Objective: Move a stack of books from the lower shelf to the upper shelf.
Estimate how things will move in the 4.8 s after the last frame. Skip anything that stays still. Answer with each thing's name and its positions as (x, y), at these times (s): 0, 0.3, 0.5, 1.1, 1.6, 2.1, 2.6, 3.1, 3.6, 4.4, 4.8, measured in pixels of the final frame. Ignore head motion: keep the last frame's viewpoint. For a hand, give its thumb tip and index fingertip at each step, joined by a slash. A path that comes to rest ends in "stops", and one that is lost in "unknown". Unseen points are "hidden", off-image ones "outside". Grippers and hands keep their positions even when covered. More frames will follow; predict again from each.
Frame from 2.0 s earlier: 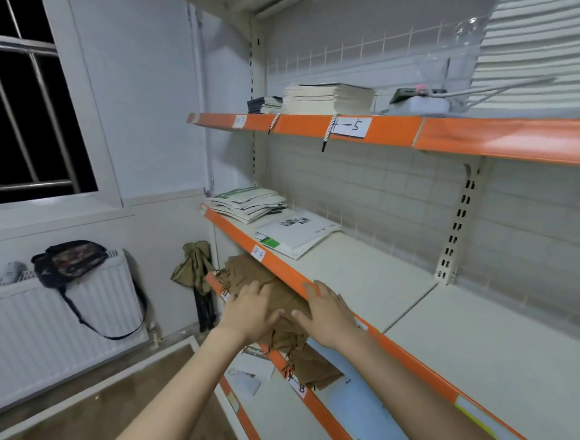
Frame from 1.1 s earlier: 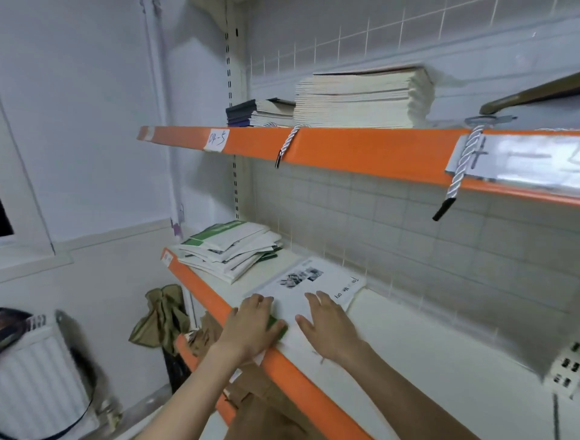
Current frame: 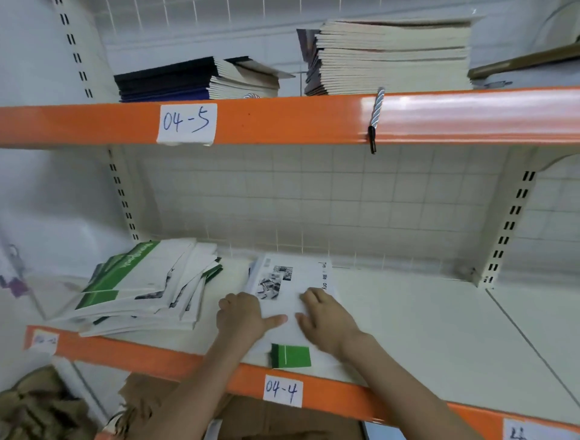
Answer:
white books with photo-collage cover: (290, 299) (293, 297) (293, 294) (291, 282) (322, 292) (394, 304) (552, 348) outside outside outside outside
left hand: (288, 313)/(248, 305) (280, 309)/(244, 294) (270, 296)/(249, 282) (259, 291)/(248, 285) (270, 286)/(277, 290) (323, 308)/(331, 284) (450, 333)/(453, 308) outside outside outside outside
right hand: (297, 313)/(303, 297) (299, 312)/(304, 295) (300, 312)/(305, 295) (322, 283)/(338, 277) (358, 301)/(354, 299) (437, 318)/(430, 314) outside outside outside outside outside

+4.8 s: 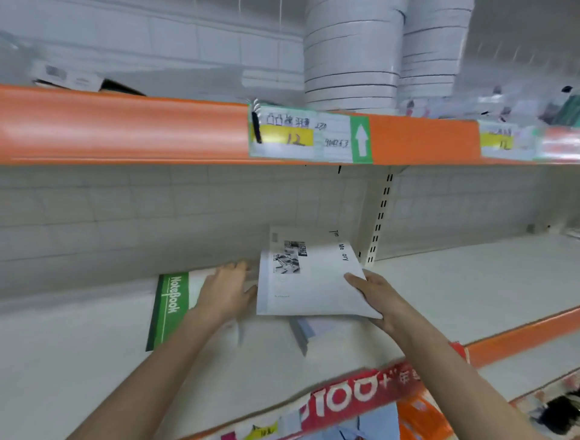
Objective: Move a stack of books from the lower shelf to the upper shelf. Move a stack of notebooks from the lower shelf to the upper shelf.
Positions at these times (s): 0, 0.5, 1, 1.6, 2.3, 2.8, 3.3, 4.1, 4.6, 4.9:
white books with photo-collage cover: (312, 274) (340, 282) (332, 286) (339, 289) (334, 288) (334, 283) (334, 283) hidden hidden hidden
left hand: (257, 284)/(248, 268) (274, 292)/(269, 277) (273, 303)/(273, 288) (296, 290)/(287, 297) (297, 296)/(298, 294) (302, 294)/(276, 275) (207, 329)/(178, 302) outside unknown
right hand: (344, 275)/(337, 276) (365, 275)/(358, 276) (352, 273)/(350, 282) (371, 276)/(381, 289) (348, 288)/(352, 275) (320, 294)/(315, 268) (214, 325)/(208, 287) outside outside outside

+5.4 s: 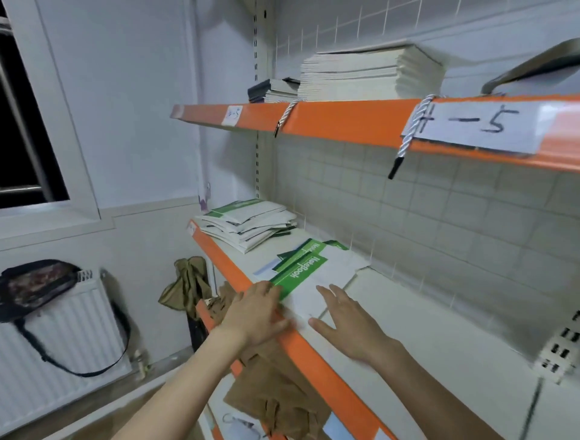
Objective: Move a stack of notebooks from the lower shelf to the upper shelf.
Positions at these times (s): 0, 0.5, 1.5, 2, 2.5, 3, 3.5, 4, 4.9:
stack of green-and-white notebooks: (315, 275) (315, 275) (344, 256) (340, 262) (351, 263) (350, 264) (341, 254) (349, 259) (325, 236)
left hand: (294, 318)/(283, 284) (302, 291)/(286, 275) (300, 259)/(287, 252) (295, 244)/(296, 241) (305, 254)/(303, 240) (302, 256)/(293, 243) (295, 239)/(306, 230) (298, 257)/(287, 253) (296, 234)/(294, 223)
right hand: (308, 317)/(318, 281) (307, 294)/(318, 272) (347, 269)/(342, 266) (345, 270)/(340, 267) (349, 272)/(352, 266) (347, 270)/(348, 267) (341, 266)/(344, 256) (341, 266)/(345, 254) (317, 250)/(337, 225)

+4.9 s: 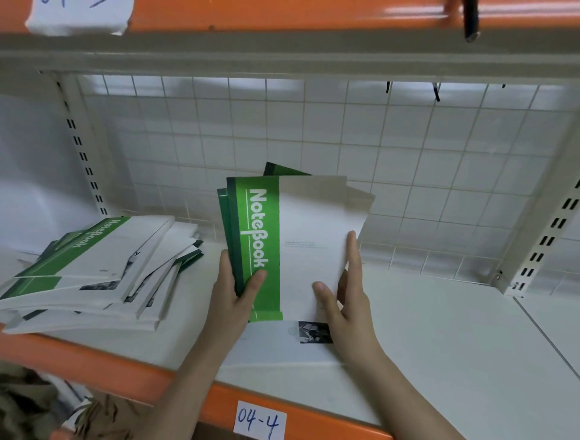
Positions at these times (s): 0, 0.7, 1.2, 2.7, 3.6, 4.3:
stack of green-and-white notebooks: (290, 247) (295, 252) (297, 253) outside outside outside
left hand: (267, 267)/(255, 249) (266, 274)/(270, 255) (267, 280)/(266, 259) outside outside outside
right hand: (317, 278)/(351, 232) (322, 288)/(322, 271) (323, 290)/(324, 273) outside outside outside

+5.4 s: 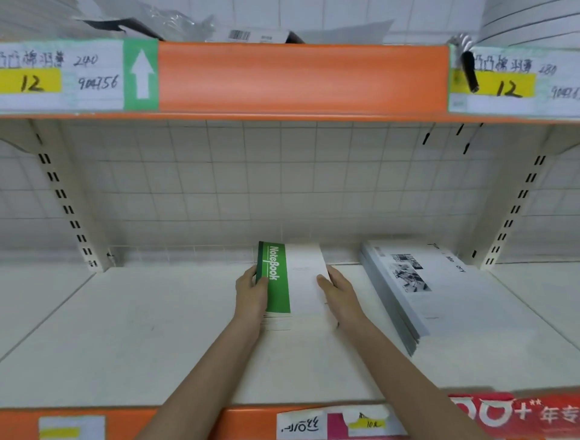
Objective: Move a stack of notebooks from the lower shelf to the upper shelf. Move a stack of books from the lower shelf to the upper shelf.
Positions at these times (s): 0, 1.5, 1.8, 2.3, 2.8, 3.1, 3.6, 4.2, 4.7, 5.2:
left hand: (263, 280)/(272, 268) (190, 305)/(175, 283) (116, 326)/(99, 301) outside outside outside outside outside outside outside
right hand: (316, 277)/(316, 266) (223, 297)/(230, 267) (143, 318)/(154, 282) outside/(7, 308) outside outside outside outside outside outside

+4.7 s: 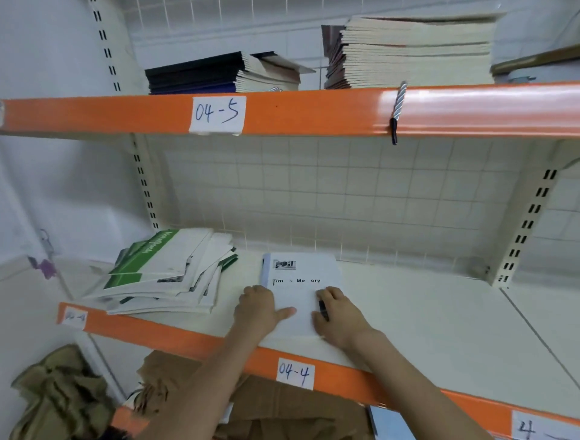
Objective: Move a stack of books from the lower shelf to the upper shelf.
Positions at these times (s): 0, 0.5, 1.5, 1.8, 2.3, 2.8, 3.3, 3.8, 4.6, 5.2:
white Time Memory books with pale blue spine: (299, 292) (299, 293) (313, 277) (324, 274) (356, 285) (411, 297) (521, 323) outside outside outside
left hand: (295, 306)/(261, 293) (296, 306)/(260, 288) (281, 280)/(270, 270) (290, 275)/(289, 273) (294, 300)/(300, 286) (344, 313)/(341, 280) (444, 330)/(428, 302) outside/(579, 315) outside outside
right hand: (315, 311)/(318, 295) (315, 309)/(318, 291) (340, 279)/(341, 293) (352, 278)/(350, 281) (388, 297)/(384, 300) (452, 314)/(446, 316) outside/(577, 348) outside outside outside

